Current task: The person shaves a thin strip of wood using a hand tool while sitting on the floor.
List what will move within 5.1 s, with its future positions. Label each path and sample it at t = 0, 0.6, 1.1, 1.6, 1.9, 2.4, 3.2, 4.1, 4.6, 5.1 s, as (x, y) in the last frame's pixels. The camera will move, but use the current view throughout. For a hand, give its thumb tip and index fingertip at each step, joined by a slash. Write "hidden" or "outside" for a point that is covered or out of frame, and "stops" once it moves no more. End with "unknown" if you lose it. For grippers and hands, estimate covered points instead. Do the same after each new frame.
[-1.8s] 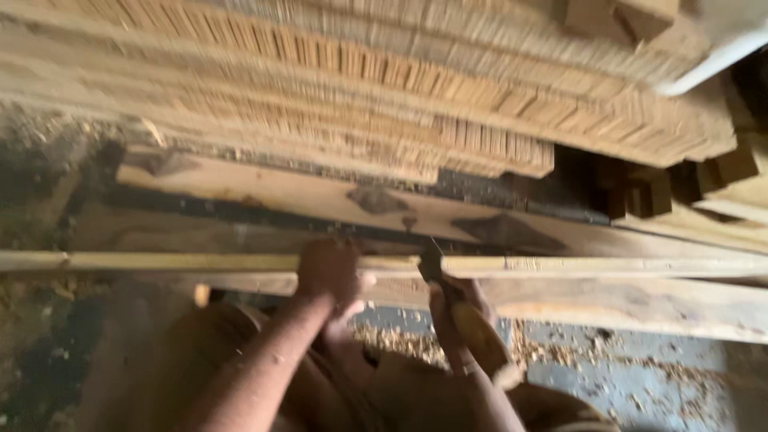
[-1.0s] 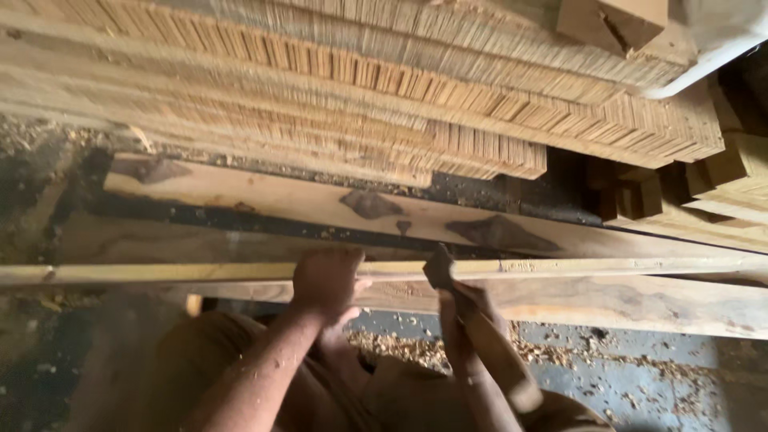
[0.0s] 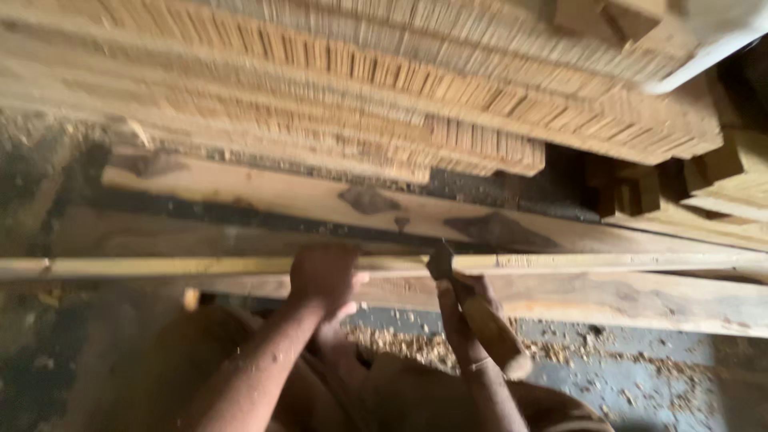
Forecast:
wide chisel with wooden handle: (473, 310) (472, 315) (474, 319) (506, 334) (493, 334) (455, 330) (461, 325) (475, 323) (470, 323) (458, 319)
long thin wood strip: (384, 264) (382, 267) (382, 269) (373, 265) (367, 272) (358, 271) (359, 268) (361, 262) (366, 266) (367, 271)
left hand: (361, 280)/(351, 266) (365, 276)/(351, 258) (364, 275)/(354, 252) (351, 278)/(333, 265) (325, 285)/(309, 266) (346, 281)/(329, 269) (344, 280)/(329, 259) (342, 276)/(328, 250) stops
right hand: (454, 287)/(466, 277) (454, 288)/(465, 279) (453, 295)/(462, 286) (481, 297)/(496, 290) (462, 305)/(476, 288) (419, 306)/(429, 297) (431, 295)/(440, 279) (446, 292)/(455, 281) (443, 292)/(453, 283) (439, 289)/(448, 275)

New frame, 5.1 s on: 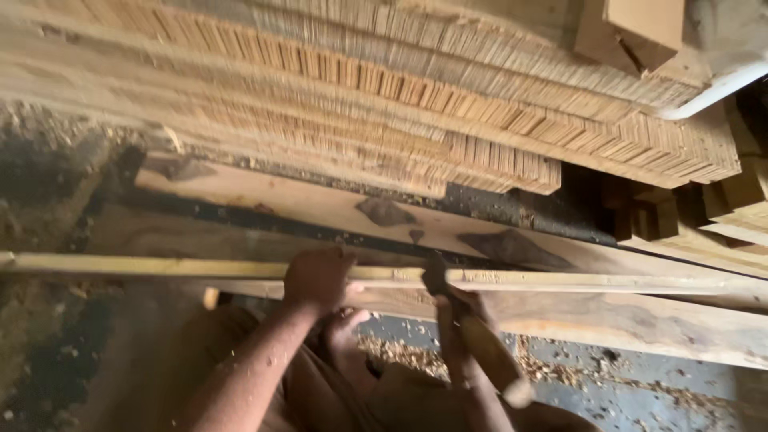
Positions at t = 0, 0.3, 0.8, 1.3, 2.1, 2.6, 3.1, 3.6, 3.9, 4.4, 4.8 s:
wide chisel with wooden handle: (473, 328) (473, 331) (449, 336) (478, 334) (473, 344) (489, 340) (497, 333) (496, 327) (502, 334) (480, 327) (516, 333)
long thin wood strip: (384, 276) (382, 271) (380, 279) (384, 273) (392, 273) (398, 272) (400, 270) (398, 275) (395, 275) (396, 273) (399, 267)
left hand: (360, 281)/(346, 257) (359, 281)/(343, 260) (361, 278)/(353, 263) (363, 285)/(352, 260) (385, 288)/(374, 266) (388, 289)/(377, 274) (387, 278)/(376, 267) (385, 282)/(376, 261) (384, 281)/(375, 260) (384, 280)/(379, 256) (386, 280)/(380, 256)
right hand: (456, 297)/(465, 284) (445, 302)/(454, 292) (461, 294)/(461, 288) (450, 306)/(462, 296) (446, 302)/(455, 296) (475, 307)/(471, 308) (470, 297)/(481, 291) (487, 308)/(493, 289) (491, 307)/(498, 293) (465, 304)/(474, 290) (491, 301)/(502, 292)

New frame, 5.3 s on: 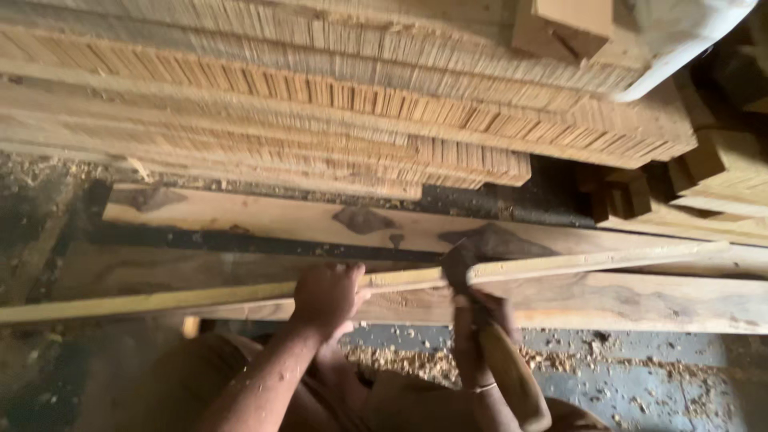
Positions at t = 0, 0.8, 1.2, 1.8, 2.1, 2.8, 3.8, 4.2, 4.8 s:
wide chisel with wooden handle: (491, 334) (488, 334) (483, 331) (469, 327) (474, 315) (538, 324) (431, 271) (485, 287) (559, 342)
long thin wood strip: (377, 282) (374, 280) (372, 280) (377, 287) (375, 279) (348, 277) (265, 288) (295, 295) (316, 291)
left hand: (363, 290)/(356, 267) (361, 289)/(354, 268) (366, 295)/(350, 279) (367, 297)/(356, 275) (362, 285)/(356, 259) (244, 294)/(237, 266) (205, 302)/(195, 240) (404, 298)/(398, 282) (410, 303)/(399, 280)
right hand: (441, 291)/(448, 280) (460, 297)/(472, 288) (479, 307)/(489, 299) (450, 303)/(458, 288) (448, 292)/(458, 283) (505, 287)/(515, 278) (415, 258)/(430, 245) (458, 263)/(470, 247) (547, 323)/(557, 315)

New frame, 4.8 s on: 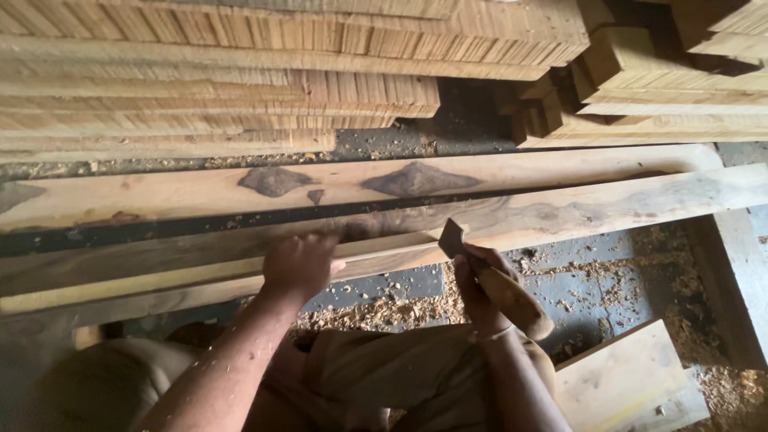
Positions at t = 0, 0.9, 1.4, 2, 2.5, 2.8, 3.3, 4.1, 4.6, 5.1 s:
wide chisel with wooden handle: (492, 280) (513, 275) (504, 267) (533, 278) (533, 281) (535, 274) (531, 277) (509, 279) (506, 278) (511, 271)
right hand: (478, 263)/(488, 252) (481, 245)/(489, 235) (482, 248)/(490, 238) (494, 243)/(505, 231) (501, 242)/(512, 233) (501, 238)/(510, 226) (502, 243)/(512, 236) (470, 246)/(484, 236) (474, 248)/(485, 237) (492, 243)/(499, 235)

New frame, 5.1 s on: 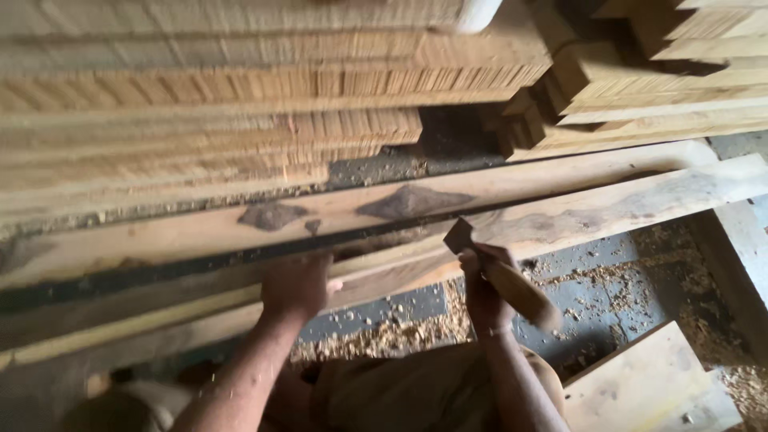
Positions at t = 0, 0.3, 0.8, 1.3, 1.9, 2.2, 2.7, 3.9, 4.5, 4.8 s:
wide chisel with wooden handle: (497, 274) (503, 273) (509, 266) (484, 265) (510, 286) (499, 289) (505, 293) (577, 276) (511, 275) (526, 281)
long thin wood strip: (230, 302) (229, 300) (230, 304) (231, 296) (233, 301) (231, 295) (227, 294) (259, 292) (244, 292) (253, 292)
left hand: (334, 277)/(327, 255) (336, 275)/(323, 258) (343, 274)/(331, 263) (357, 273)/(344, 256) (357, 270)/(343, 253) (357, 269)/(345, 248) (357, 263)/(344, 245) (386, 259)/(375, 238) (351, 272)/(340, 250) (354, 269)/(345, 246)
right hand: (476, 249)/(482, 241) (471, 247)/(480, 239) (484, 247)/(492, 240) (468, 253)/(473, 245) (477, 254)/(484, 244) (465, 259)/(474, 250) (463, 257)/(470, 248) (556, 248)/(561, 243) (486, 241)/(494, 233) (494, 244)/(503, 235)

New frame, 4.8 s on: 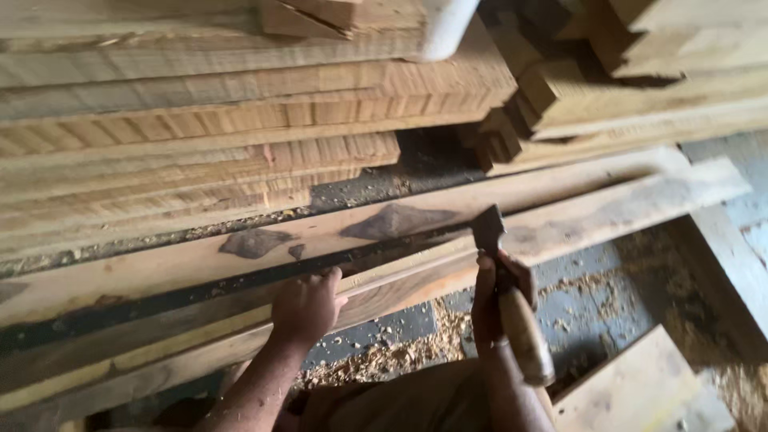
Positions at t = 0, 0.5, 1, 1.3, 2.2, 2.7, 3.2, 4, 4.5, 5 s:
wide chisel with wooden handle: (511, 298) (516, 298) (511, 305) (479, 287) (472, 294) (523, 288) (515, 263) (529, 307) (508, 319) (511, 312)
long thin wood strip: (240, 324) (238, 325) (233, 326) (220, 326) (217, 340) (175, 338) (102, 363) (209, 341) (239, 327) (251, 329)
left hand: (342, 294)/(332, 272) (342, 288)/(332, 269) (343, 291)/(333, 268) (341, 290)/(331, 275) (342, 300)/(334, 277) (335, 326)/(329, 278) (250, 359)/(216, 321) (238, 377)/(184, 323) (362, 301)/(338, 254) (355, 292)/(348, 285)
right hand: (478, 262)/(486, 253) (487, 264)/(494, 255) (480, 269)/(487, 261) (470, 274)/(478, 264) (458, 277)/(466, 265) (495, 261)/(502, 255) (497, 244)/(490, 251) (503, 283)/(496, 283) (469, 300)/(477, 288) (460, 274)/(468, 264)

